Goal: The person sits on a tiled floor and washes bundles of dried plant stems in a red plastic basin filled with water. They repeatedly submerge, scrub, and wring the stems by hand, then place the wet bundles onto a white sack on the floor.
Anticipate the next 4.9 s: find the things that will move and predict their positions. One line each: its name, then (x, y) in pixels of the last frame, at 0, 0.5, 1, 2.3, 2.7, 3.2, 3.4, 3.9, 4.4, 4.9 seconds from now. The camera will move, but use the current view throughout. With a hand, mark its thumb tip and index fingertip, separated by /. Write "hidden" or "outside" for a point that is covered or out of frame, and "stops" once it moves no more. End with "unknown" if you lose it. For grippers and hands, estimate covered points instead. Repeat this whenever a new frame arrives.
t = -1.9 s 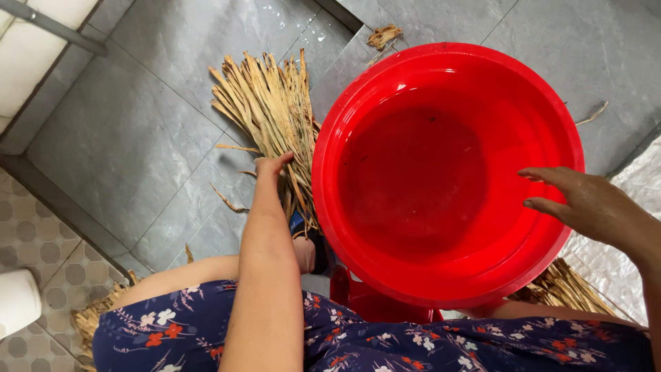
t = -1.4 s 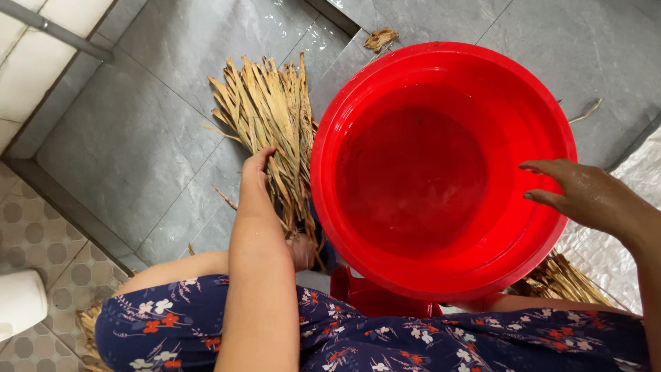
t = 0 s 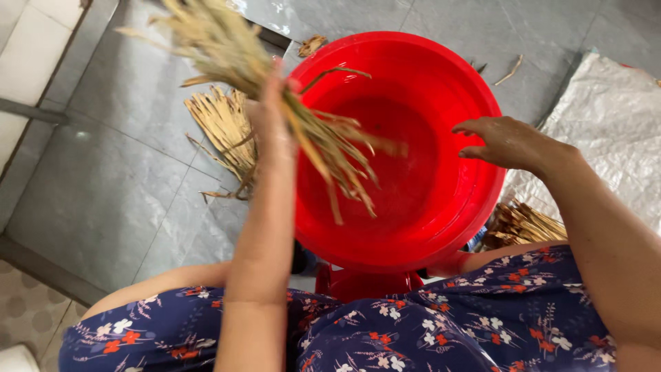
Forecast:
bundle of dried plant stems: (274, 93) (360, 126) (385, 121) (412, 141) (418, 144) (390, 163) (386, 174) (472, 99) (424, 112) (398, 152)
single brown dried stem: hidden (299, 149) (284, 159) (219, 150) (204, 153) (207, 176) stops
left hand: (275, 72)/(279, 71) (399, 162)/(400, 162) (354, 161)/(343, 128) (184, 176)/(188, 177) (188, 191)/(198, 199) (193, 140)/(169, 138) (229, 110)/(233, 110) (423, 192)/(428, 178) (405, 123)/(406, 116) (359, 157)/(363, 162)
right hand: (462, 157)/(458, 131) (411, 156)/(419, 127) (397, 162)/(405, 153) (438, 175)/(439, 170) (436, 175)/(438, 172) (410, 202)/(414, 199) (412, 202)/(417, 201) (485, 125)/(486, 116) (454, 145)/(446, 141) (422, 175)/(424, 175)

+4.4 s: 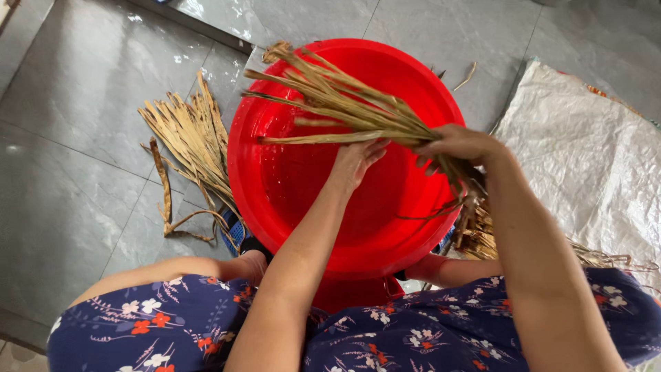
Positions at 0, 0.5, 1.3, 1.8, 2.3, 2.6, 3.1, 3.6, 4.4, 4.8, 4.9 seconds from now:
bundle of dried plant stems: (393, 122) (367, 160) (357, 173) (354, 180) (349, 174) (349, 172) (345, 166) (343, 192) (320, 64) (290, 58) (313, 74)
left hand: (375, 132)/(375, 125) (329, 165)/(333, 170) (360, 166)/(357, 168) (353, 172)/(349, 171) (335, 148)/(334, 154) (338, 141)/(325, 152) (317, 114)/(326, 124) (333, 148)/(335, 157) (312, 10)/(306, 13) outside (258, 27)/(258, 28)
right hand: (420, 152)/(413, 149) (390, 181)/(391, 181) (380, 208)/(387, 202) (350, 151)/(355, 157) (348, 142)/(347, 143) (351, 139)/(351, 138) (342, 119)/(342, 117) (339, 149)/(335, 155) (342, 149)/(379, 106) (390, 128)/(396, 111) (416, 122)/(419, 109)

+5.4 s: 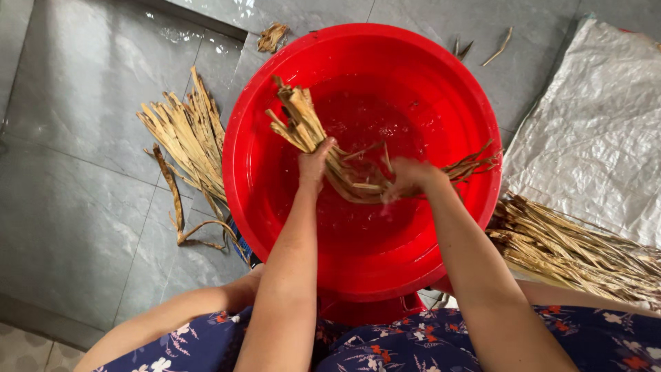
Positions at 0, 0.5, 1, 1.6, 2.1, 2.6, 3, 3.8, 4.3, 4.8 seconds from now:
bundle of dried plant stems: (349, 186) (351, 198) (350, 197) (331, 182) (336, 180) (350, 177) (349, 185) (348, 169) (360, 181) (322, 89)
left hand: (331, 142)/(329, 143) (344, 154)/(342, 155) (343, 153)/(343, 154) (317, 124)/(329, 129) (316, 140)/(329, 140) (314, 146)/(321, 152) (337, 158)/(337, 161) (330, 147)/(345, 153) (374, 169)/(358, 156) (346, 78)/(330, 61)
right hand: (387, 198)/(386, 162) (383, 161)/(395, 153) (350, 127)/(351, 124) (311, 134)/(331, 124) (317, 139)/(332, 129) (387, 118)/(385, 134) (344, 147)/(346, 144) (350, 135)/(363, 130) (357, 153)/(356, 151) (358, 122)/(360, 97)

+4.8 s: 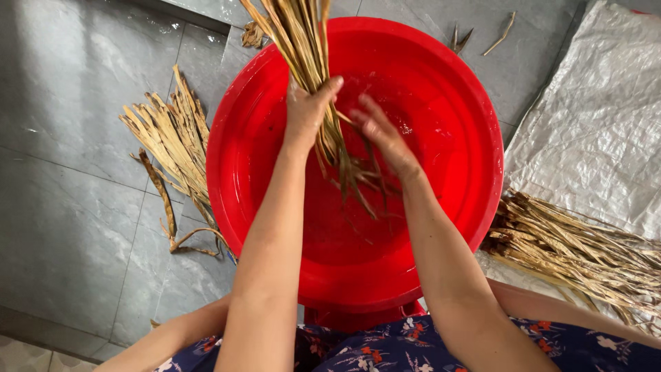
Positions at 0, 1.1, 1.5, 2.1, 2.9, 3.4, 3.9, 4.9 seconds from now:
bundle of dried plant stems: (318, 93) (334, 109) (335, 114) (319, 119) (313, 124) (323, 127) (347, 139) (316, 152)
left hand: (344, 82)/(326, 62) (315, 126)/(326, 115) (312, 133)/(331, 121) (338, 140)/(335, 136) (336, 148)/(345, 147) (341, 155)/(341, 151) (388, 203)/(383, 201) (311, 145)/(333, 137)
right hand: (358, 129)/(359, 99) (341, 136)/(340, 124) (368, 122)/(365, 124) (379, 145)/(379, 145) (341, 157)/(337, 153) (345, 168)/(344, 159) (352, 176)/(358, 160) (305, 156)/(335, 129)

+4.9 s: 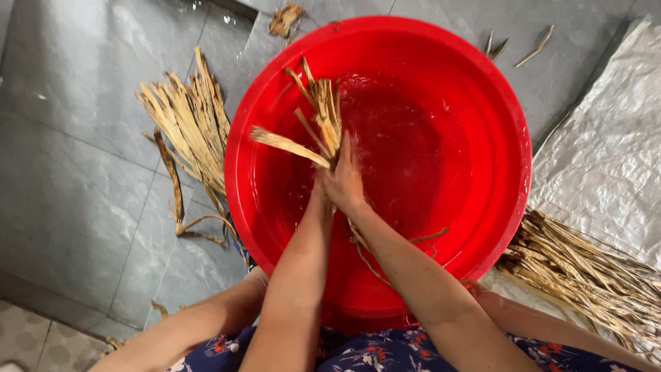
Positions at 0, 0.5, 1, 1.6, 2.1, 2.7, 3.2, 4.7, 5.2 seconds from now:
bundle of dried plant stems: (330, 155) (334, 167) (377, 190) (367, 191) (335, 181) (360, 192) (357, 104) (355, 125) (351, 138)
left hand: (325, 148)/(348, 140) (324, 150)/(342, 142) (321, 151)/(336, 154) (333, 145)/(333, 141) (321, 159)/(335, 150) (367, 180)/(360, 170) (364, 123)/(355, 102) (328, 143)/(326, 136) (377, 189)/(377, 185)
right hand: (320, 160)/(351, 133) (326, 160)/(341, 139) (393, 124)/(385, 124) (376, 126)/(374, 140) (317, 159)/(339, 145) (367, 162)/(363, 164) (381, 105)/(377, 94) (404, 123)/(406, 119) (342, 173)/(355, 163)

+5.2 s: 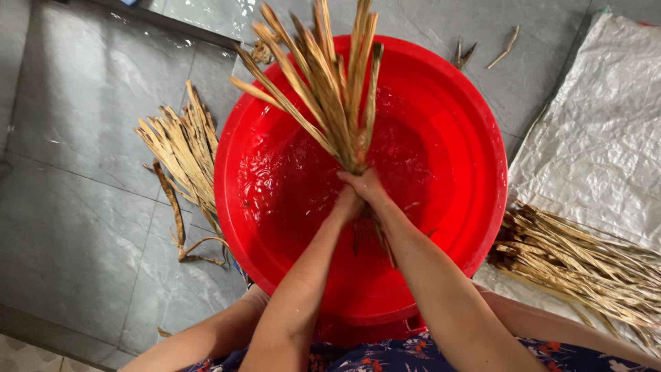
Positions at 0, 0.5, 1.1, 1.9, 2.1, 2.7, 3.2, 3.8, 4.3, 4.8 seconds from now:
bundle of dried plant stems: (346, 139) (370, 185) (385, 211) (385, 234) (390, 237) (397, 266) (399, 267) (417, 278) (411, 277) (387, 266)
left hand: (373, 189)/(374, 186) (346, 183)/(337, 197) (332, 179)/(359, 149) (414, 266)/(412, 229) (415, 288)/(420, 243) (423, 306)/(429, 258) (426, 336)/(435, 270) (429, 353)/(439, 292) (423, 354)/(442, 288) (409, 315)/(418, 266)
right hand: (338, 174)/(351, 164) (391, 204)/(399, 203) (423, 255)/(420, 223) (431, 225)/(413, 199) (453, 210)/(431, 195) (506, 207)/(510, 168) (454, 233)/(469, 225) (463, 237)/(495, 201) (500, 210)/(525, 197) (612, 267)/(584, 128)

